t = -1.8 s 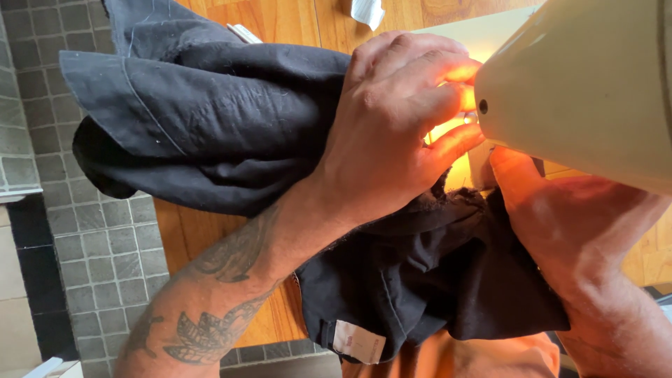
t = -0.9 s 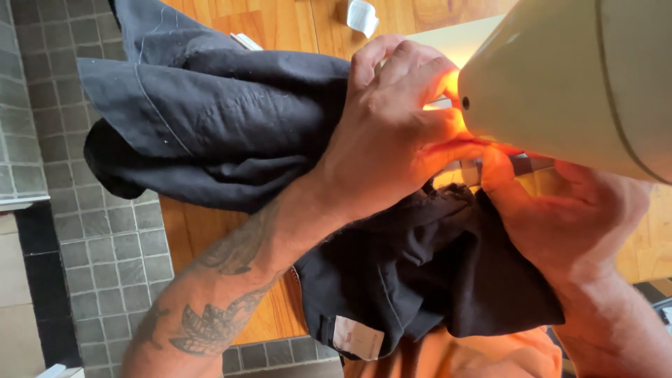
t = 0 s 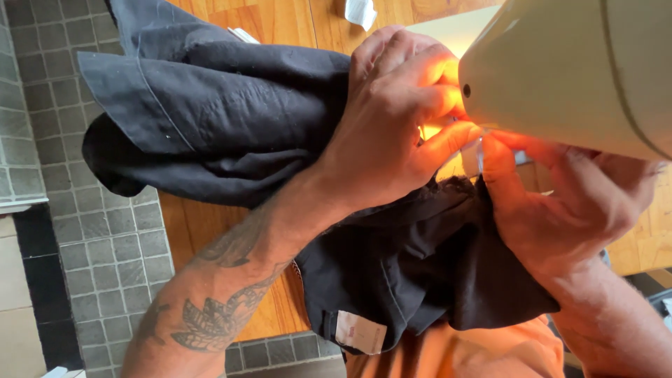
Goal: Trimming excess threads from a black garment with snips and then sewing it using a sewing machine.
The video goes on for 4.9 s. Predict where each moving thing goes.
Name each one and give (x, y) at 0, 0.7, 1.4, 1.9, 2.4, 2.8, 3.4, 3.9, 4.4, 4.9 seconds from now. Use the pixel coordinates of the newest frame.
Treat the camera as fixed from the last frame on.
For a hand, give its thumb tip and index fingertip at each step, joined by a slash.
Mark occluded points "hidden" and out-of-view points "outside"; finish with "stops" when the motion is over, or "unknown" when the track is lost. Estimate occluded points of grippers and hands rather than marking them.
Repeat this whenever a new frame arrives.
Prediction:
left hand: (477, 126)/(438, 126) (465, 110)/(445, 112) (461, 106)/(447, 114) (459, 105)/(446, 115) (461, 108)/(450, 115) (462, 106)/(449, 115) (461, 105)/(449, 115) (468, 111)/(458, 113) (464, 115)/(454, 110) (492, 141)/(456, 131)
right hand: (505, 129)/(513, 138) (527, 128)/(530, 145) (522, 122)/(528, 154) (525, 119)/(528, 149) (517, 117)/(527, 129) (519, 117)/(528, 134) (520, 121)/(530, 144) (511, 105)/(562, 121) (514, 115)/(540, 138) (497, 133)/(514, 141)

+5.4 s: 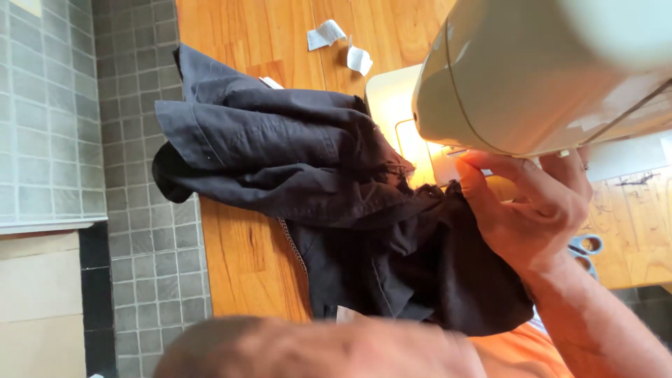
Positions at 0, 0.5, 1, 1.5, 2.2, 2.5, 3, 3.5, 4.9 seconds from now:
black sewing thread: (457, 152) (453, 154) (449, 149) (434, 146) (440, 146) (442, 145) (442, 146) (443, 145) (424, 120)
left hand: (466, 372)/(444, 377) (446, 182)/(446, 161) (409, 125)/(399, 129) (423, 116)/(434, 77) stops
right hand: (469, 155)/(478, 155) (463, 161)/(467, 168) (484, 160)/(493, 155) (479, 146)/(492, 163) (483, 151)/(501, 166) (484, 152)/(502, 161) (485, 150)/(501, 164) (484, 150)/(498, 166) (488, 155)/(510, 174)

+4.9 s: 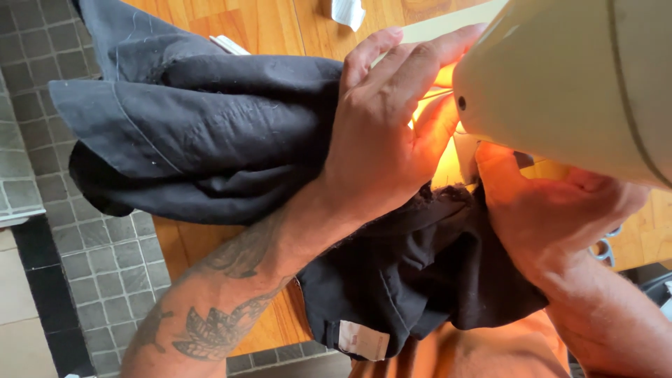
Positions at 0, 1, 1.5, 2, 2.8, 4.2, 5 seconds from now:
black sewing thread: (441, 97) (436, 95) (437, 95) (437, 96) (431, 95) (426, 95) (449, 132)
left hand: (448, 93)/(475, 37) (445, 91)/(470, 38) (444, 92)/(471, 37) (443, 94)/(469, 34) (438, 94)/(467, 39) (440, 105)/(460, 72) (482, 138)/(476, 109)
right hand: (512, 137)/(543, 162) (502, 147)/(572, 155) (507, 133)/(544, 152) (503, 132)/(542, 151) (500, 139)/(547, 195) (507, 141)/(528, 177) (484, 140)/(507, 154)

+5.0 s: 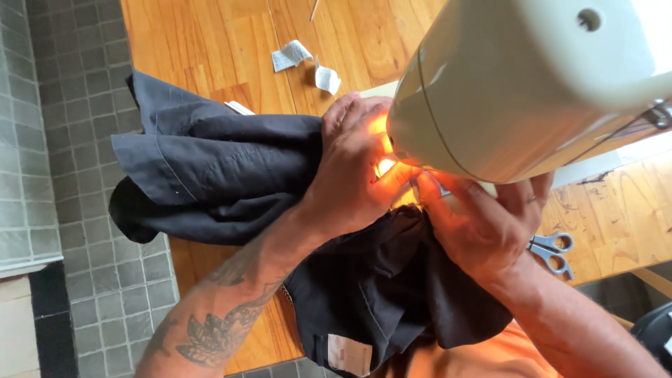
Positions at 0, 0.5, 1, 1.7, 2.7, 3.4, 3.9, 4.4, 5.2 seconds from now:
black sewing thread: (399, 163) (408, 163) (403, 150) (397, 134) (397, 135) (384, 164) hidden hidden hidden
left hand: (421, 165)/(417, 145) (422, 167)/(414, 149) (402, 145)/(399, 138) (403, 144)/(404, 112) (405, 146)/(404, 114) (409, 147)/(400, 138) (416, 146)/(398, 151) (415, 144)/(404, 144) (397, 161)/(387, 163)
right hand: (427, 168)/(442, 176) (428, 168)/(445, 176) (459, 174)/(465, 183) (450, 170)/(469, 204) (450, 169)/(464, 195) (458, 167)/(468, 180) (456, 176)/(465, 184) (437, 178)/(464, 195) (519, 126)/(499, 83)

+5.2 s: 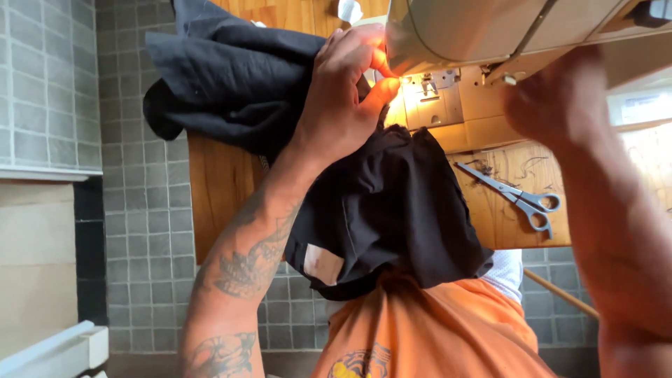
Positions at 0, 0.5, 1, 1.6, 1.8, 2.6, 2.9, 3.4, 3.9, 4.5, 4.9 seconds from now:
left hand: (391, 85)/(379, 83) (385, 79)/(378, 80) (392, 64)/(385, 40) (404, 57)/(393, 60) (385, 70)/(389, 84) (407, 80)/(383, 47) (409, 69)/(386, 61) (339, 85)/(357, 73) (409, 77)/(373, 62) (390, 74)/(376, 72) (372, 58)/(361, 48)

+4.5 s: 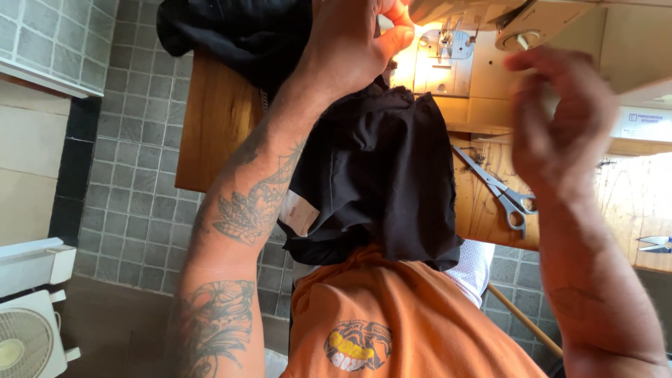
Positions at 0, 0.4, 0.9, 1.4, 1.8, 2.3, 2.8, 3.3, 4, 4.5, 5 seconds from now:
black garment: (346, 126) (346, 126) (346, 139) (360, 163) (362, 163) (355, 154) (358, 173) (353, 152) (378, 148) (338, 138) (333, 121)
left hand: (412, 38)/(398, 31) (397, 14)/(389, 0) (370, 66)/(366, 59) (412, 75)/(433, 47) (411, 72)/(427, 22) (418, 56)/(412, 31) (407, 120)/(404, 101) (421, 74)/(398, 88) (396, 94)/(341, 48) (253, 146)/(239, 136) outside
right hand: (533, 82)/(512, 67) (503, 115)/(486, 105) (437, 140)/(462, 144) (453, 137)/(458, 126) (453, 135)/(457, 124) (450, 134)/(450, 126) (457, 146)/(456, 135) (437, 176)/(438, 187) (448, 178)/(449, 189) (441, 174)/(435, 179) (442, 144)/(444, 163)

